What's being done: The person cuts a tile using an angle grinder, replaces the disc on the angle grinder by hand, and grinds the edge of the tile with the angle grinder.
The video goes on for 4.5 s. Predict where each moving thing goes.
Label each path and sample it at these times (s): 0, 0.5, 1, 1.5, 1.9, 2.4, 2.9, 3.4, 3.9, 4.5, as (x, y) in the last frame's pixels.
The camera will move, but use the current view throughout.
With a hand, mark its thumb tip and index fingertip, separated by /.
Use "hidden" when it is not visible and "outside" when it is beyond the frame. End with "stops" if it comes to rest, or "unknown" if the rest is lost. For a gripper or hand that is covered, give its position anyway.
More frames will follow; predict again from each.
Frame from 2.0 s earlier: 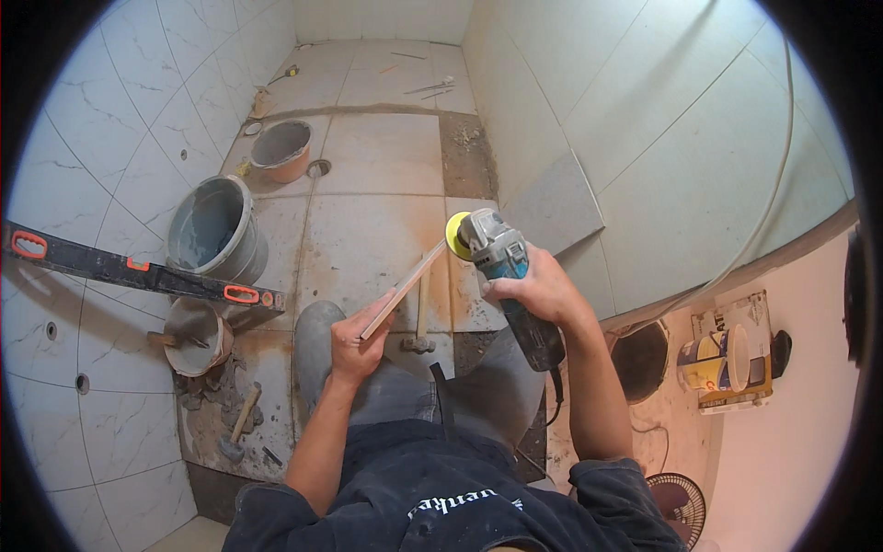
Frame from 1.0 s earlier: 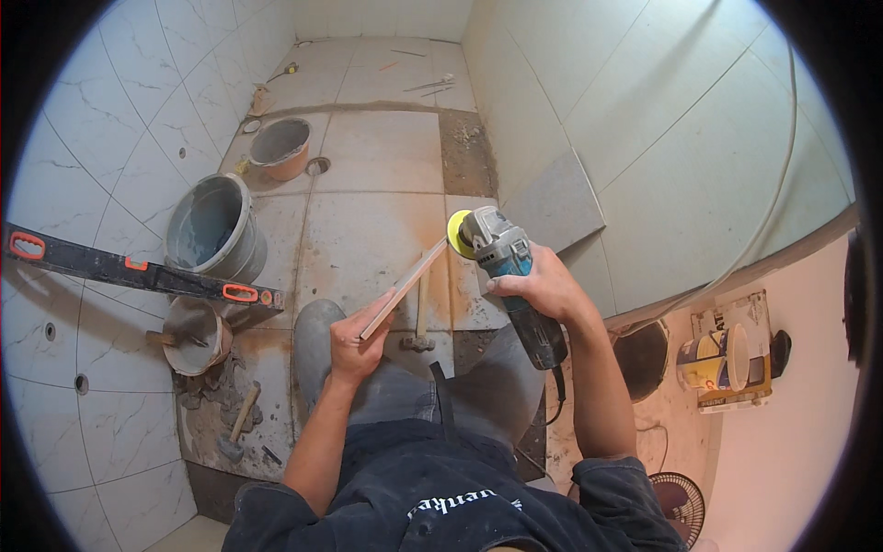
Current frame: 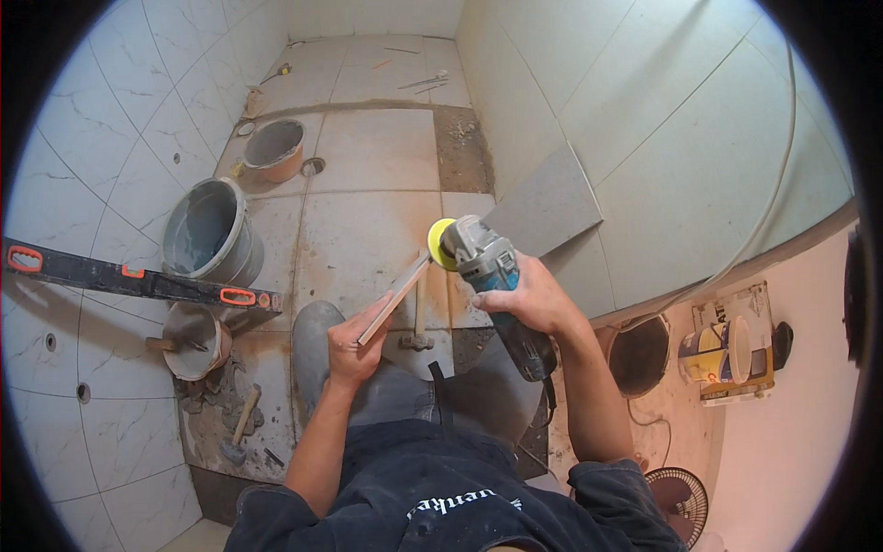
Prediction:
angle grinder with yellow disc: (499, 287) (498, 286) (498, 283) (472, 306) (508, 281) (489, 312) (471, 332) (496, 299) (473, 328) (499, 286)
right hand: (480, 300)/(489, 274) (477, 302)/(482, 270) (478, 295)/(485, 270) (455, 327)/(465, 282) (489, 297)/(503, 261) (472, 332)/(487, 292) (460, 357)/(477, 311) (478, 312)/(494, 277) (461, 355)/(479, 309) (480, 301)/(495, 268)

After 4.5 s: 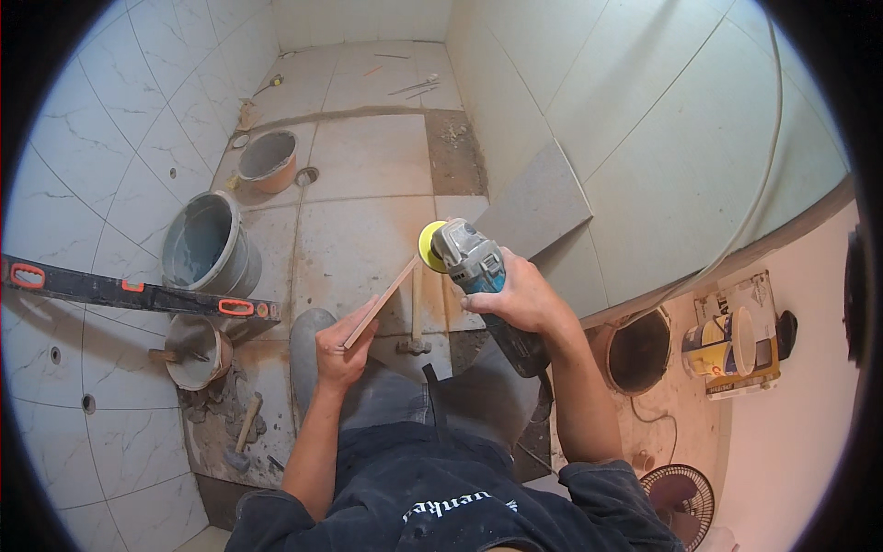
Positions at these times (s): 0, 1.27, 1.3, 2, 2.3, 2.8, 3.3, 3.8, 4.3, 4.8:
angle grinder with yellow disc: (487, 287) (487, 283) (486, 285) (470, 305) (496, 271) (460, 319) (497, 274) (488, 285) (482, 298) (481, 302)
right hand: (468, 303)/(484, 269) (468, 294)/(485, 263) (466, 297)/(484, 266) (454, 329)/(473, 287) (474, 283)/(488, 258) (447, 339)/(470, 301) (475, 286)/(488, 258) (466, 300)/(482, 269) (463, 317)/(479, 278) (461, 318)/(480, 281)

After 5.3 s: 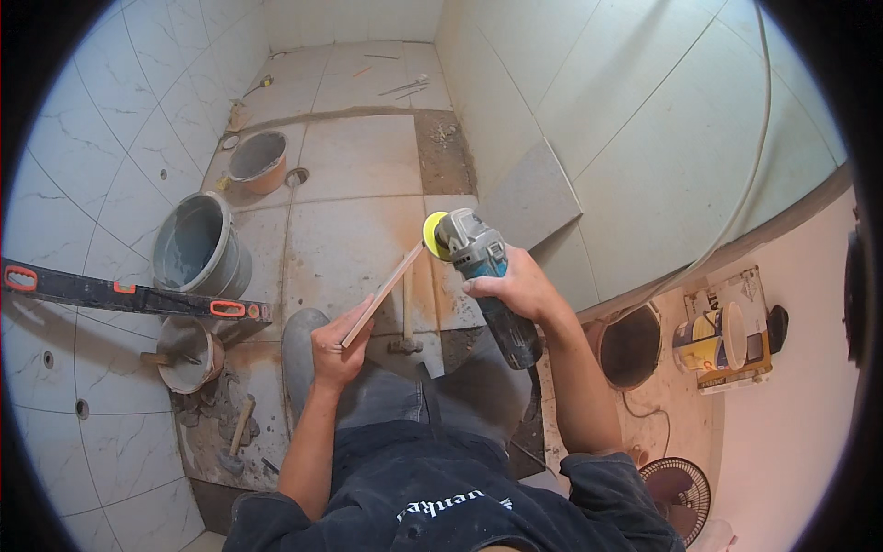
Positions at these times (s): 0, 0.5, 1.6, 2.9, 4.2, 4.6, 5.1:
angle grinder with yellow disc: (487, 276) (491, 276) (476, 325) (444, 223) (430, 216) (434, 207) (432, 206)
ceramic tile with brown back: (390, 282) (392, 282) (340, 256) stops
left hand: (367, 325)/(368, 300) (368, 327)/(369, 302) (308, 270)/(296, 268) (308, 262)/(304, 259) (315, 263)/(312, 259) stops
right hand: (470, 289)/(475, 266) (470, 290)/(478, 263) (453, 333)/(463, 305) (416, 226)/(430, 222) (402, 216)/(420, 212) (407, 205)/(425, 204) (403, 204)/(423, 203)

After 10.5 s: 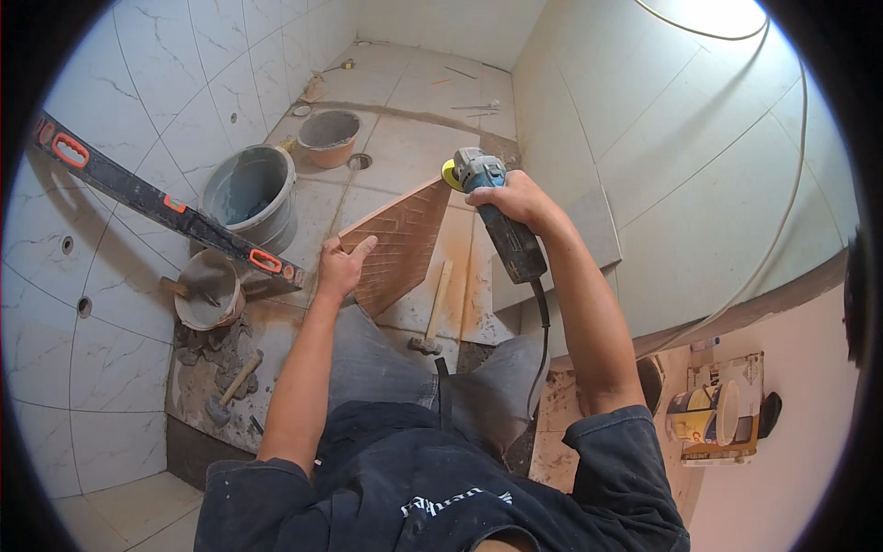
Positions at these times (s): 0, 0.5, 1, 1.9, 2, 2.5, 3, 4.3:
angle grinder with yellow disc: (495, 210) (494, 212) (473, 231) (477, 231) (466, 238) (473, 235) (449, 251) (456, 257)
right hand: (471, 202)/(488, 207) (470, 205)/(486, 209) (449, 226)/(468, 223) (451, 227)/(470, 224) (444, 233)/(461, 228) (450, 232)/(464, 227) (426, 250)/(448, 242) (434, 254)/(450, 246)

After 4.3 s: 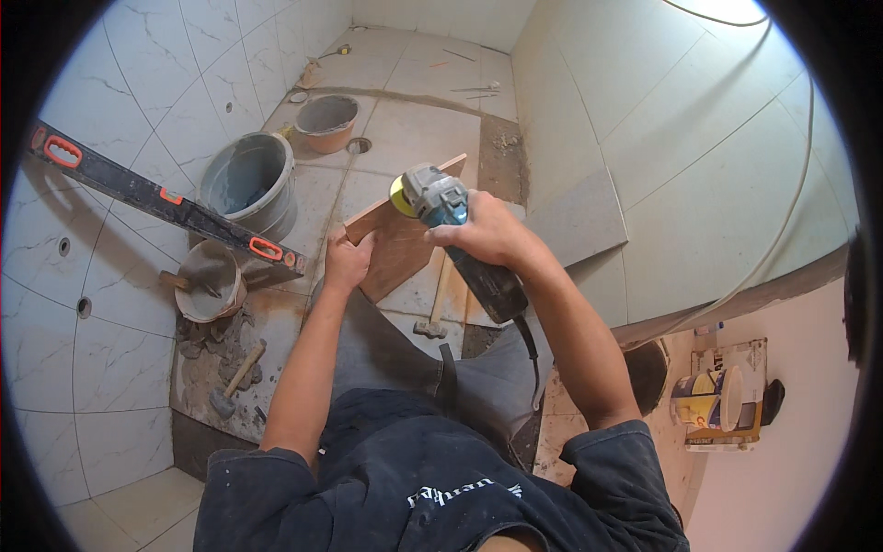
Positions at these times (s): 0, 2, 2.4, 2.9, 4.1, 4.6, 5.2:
angle grinder with yellow disc: (458, 239) (454, 249) (434, 267) (448, 255) (438, 262) (430, 269) (512, 213)
ceramic tile with brown back: (399, 237) (395, 242) (428, 199) (391, 248) (388, 257) (435, 196) (406, 229)
right hand: (436, 237)/(452, 227) (427, 253)/(445, 232) (410, 269)/(430, 242) (419, 265)/(446, 246) (411, 268)/(442, 241) (406, 273)/(436, 246) (490, 205)/(502, 208)

